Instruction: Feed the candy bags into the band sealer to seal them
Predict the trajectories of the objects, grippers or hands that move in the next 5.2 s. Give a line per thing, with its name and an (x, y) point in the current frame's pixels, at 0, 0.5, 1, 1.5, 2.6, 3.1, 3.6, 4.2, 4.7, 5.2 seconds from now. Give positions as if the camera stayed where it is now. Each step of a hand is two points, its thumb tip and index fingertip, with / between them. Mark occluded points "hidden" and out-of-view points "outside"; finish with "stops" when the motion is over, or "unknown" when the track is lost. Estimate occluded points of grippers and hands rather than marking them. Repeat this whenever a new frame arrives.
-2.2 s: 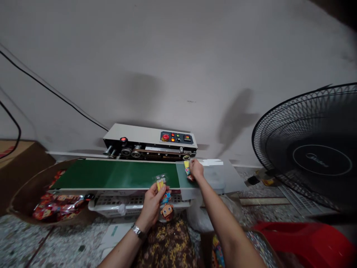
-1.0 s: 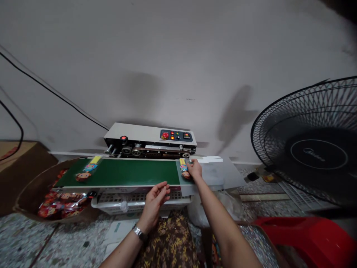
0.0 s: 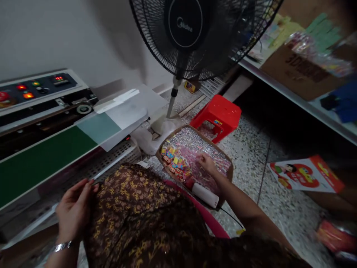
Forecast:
bunch of colorful cartoon candy bags: (175, 162) (175, 162) (175, 162) (175, 162) (172, 161) (174, 163) (173, 163) (179, 165) (179, 157) (85, 161)
left hand: (92, 186)/(87, 181) (95, 183)/(90, 179) (92, 184)/(88, 180) (93, 184)/(88, 180) (95, 183)/(91, 179) (95, 182)/(92, 178) (169, 172)/(173, 170) (176, 168)/(180, 161) (173, 153)/(173, 138) (76, 167)/(74, 152)
right hand: (198, 159)/(198, 158) (169, 147)/(172, 141) (173, 149)/(176, 143) (182, 156)/(185, 150) (176, 161)/(182, 157) (184, 162)/(188, 156) (182, 163)/(185, 158) (186, 163)/(188, 159) (186, 149)/(184, 141) (97, 136)/(98, 126)

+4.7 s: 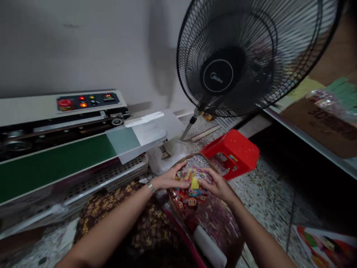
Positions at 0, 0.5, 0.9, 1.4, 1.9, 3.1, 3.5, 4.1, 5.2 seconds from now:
bunch of colorful cartoon candy bags: (191, 189) (103, 173) (79, 173) (74, 169) (65, 172) (67, 171) (69, 170) (68, 171) (72, 172)
pink and red cartoon candy bag: hidden hidden hidden (88, 145) (126, 137) outside outside hidden hidden
pink and red cartoon candy bag: hidden hidden hidden hidden hidden (125, 138) (119, 140) (6, 172) hidden
yellow and red cartoon candy bag: hidden hidden hidden hidden hidden hidden hidden (108, 143) (21, 166)
left hand: (186, 184)/(189, 166) (103, 177)/(105, 161) (76, 174)/(72, 162) (74, 168)/(71, 159) (66, 174)/(63, 164) (67, 170)/(63, 161) (68, 171)/(64, 161) (67, 171)/(63, 161) (74, 169)/(71, 160)
right hand: (200, 182)/(199, 172) (127, 151)/(129, 142) (99, 147)/(101, 149) (103, 138)/(105, 137) (130, 128)/(134, 127) (131, 126)/(132, 129) (120, 128)/(120, 129) (121, 126)/(122, 128) (114, 128)/(115, 130)

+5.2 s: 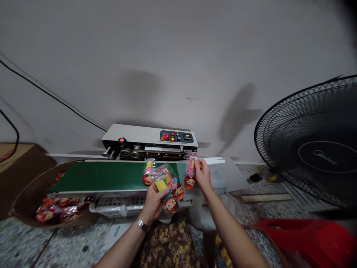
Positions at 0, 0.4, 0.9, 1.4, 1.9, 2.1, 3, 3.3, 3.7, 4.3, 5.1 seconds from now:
bunch of colorful cartoon candy bags: (168, 190) (168, 189) (167, 190) (113, 209) (124, 208) (138, 208) (170, 210) (169, 203) (171, 195) (165, 196) (166, 194)
pink and red cartoon candy bag: (190, 173) (195, 171) (176, 166) (149, 168) (140, 183) (151, 182) (174, 175) (181, 173) (145, 175) (145, 175) hidden
yellow and red cartoon candy bag: hidden hidden hidden hidden hidden hidden hidden hidden hidden (196, 172) (144, 174)
left hand: (171, 188)/(168, 179) (169, 188)/(165, 179) (170, 187)/(165, 177) (113, 207)/(111, 197) (125, 204)/(129, 190) (139, 204)/(142, 192) (172, 206)/(172, 198) (170, 200)/(169, 191) (172, 191)/(169, 182) (169, 191)/(165, 184) (171, 188)/(167, 182)
right hand: (196, 163)/(193, 164) (197, 161)/(196, 162) (183, 170)/(181, 167) (140, 167)/(137, 167) (139, 178)/(138, 173) (151, 179)/(152, 172) unknown

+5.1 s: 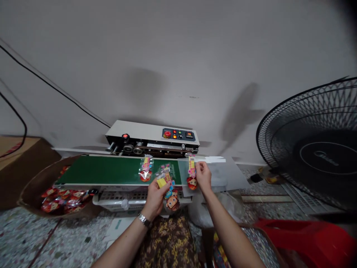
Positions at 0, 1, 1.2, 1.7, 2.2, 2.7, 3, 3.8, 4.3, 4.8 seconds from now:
yellow and red cartoon candy bag: (192, 173) (183, 177) (180, 178) (194, 173) (194, 169) (191, 170) (173, 167) (173, 167) hidden hidden
orange and red cartoon candy bag: hidden hidden hidden hidden hidden hidden hidden (195, 170) (197, 168) (174, 169)
left hand: (172, 183)/(169, 177) (179, 186)/(181, 179) (177, 188)/(179, 180) (171, 187)/(170, 184) (170, 188)/(168, 185) (171, 186)/(170, 182) (172, 182)/(170, 176) (169, 183)/(166, 180) (169, 184)/(167, 180) (168, 176)/(171, 174)
right hand: (197, 164)/(196, 166) (188, 171)/(191, 161) (186, 172)/(190, 156) (194, 166)/(195, 164) (194, 162)/(196, 162) (192, 162)/(194, 160) (181, 168)/(179, 164) (200, 163)/(199, 163) (204, 162)/(203, 161) (181, 170)/(179, 164)

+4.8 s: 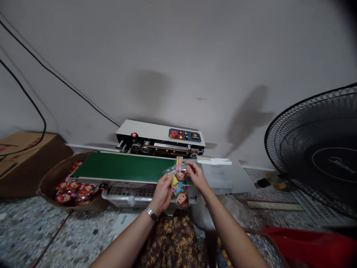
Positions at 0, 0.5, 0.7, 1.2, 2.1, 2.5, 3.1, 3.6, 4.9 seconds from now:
bunch of colorful cartoon candy bags: (177, 188) (203, 168) (198, 167) (184, 166) (184, 166) hidden hidden hidden hidden
small bunch of cartoon candy bags: hidden hidden hidden hidden (232, 251) (239, 254) (257, 263) (213, 206) (183, 180)
yellow and blue cartoon candy bag: hidden hidden hidden hidden hidden hidden hidden (219, 207) (181, 162)
left hand: (174, 174)/(177, 173) (176, 182)/(177, 177) (177, 185)/(177, 180) (180, 190)/(180, 185) (187, 216)/(184, 206) (186, 216)/(184, 206) (240, 249)/(236, 226) (214, 201)/(210, 189) (185, 172)/(182, 168)
right hand: (186, 170)/(184, 164) (203, 164)/(207, 162) (197, 164)/(200, 162) (191, 162)/(197, 157) (236, 252)/(239, 245) unknown

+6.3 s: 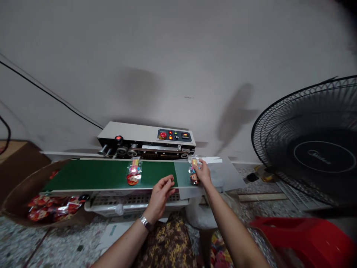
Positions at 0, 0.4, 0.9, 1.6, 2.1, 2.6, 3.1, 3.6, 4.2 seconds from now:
small bunch of cartoon candy bags: (194, 171) (187, 171) (155, 170) hidden hidden hidden hidden hidden hidden
bunch of yellow-topped cartoon candy bags: hidden hidden (221, 243) (223, 244) (222, 246) (238, 241) (214, 225) (176, 190) (172, 182)
left hand: (170, 180)/(173, 176) (169, 186)/(171, 182) (171, 209)/(170, 202) (173, 207)/(170, 201) (173, 209)/(170, 201) (188, 212)/(184, 202) (218, 236)/(216, 211) (178, 186)/(176, 177) (173, 180)/(169, 172)
right hand: (194, 165)/(198, 161) (186, 164)/(191, 156) (233, 240)/(232, 235) (222, 237)/(230, 231) (216, 239)/(222, 229) (239, 237)/(242, 228) (215, 220)/(207, 196) (183, 188)/(184, 180) (185, 177)/(183, 177)

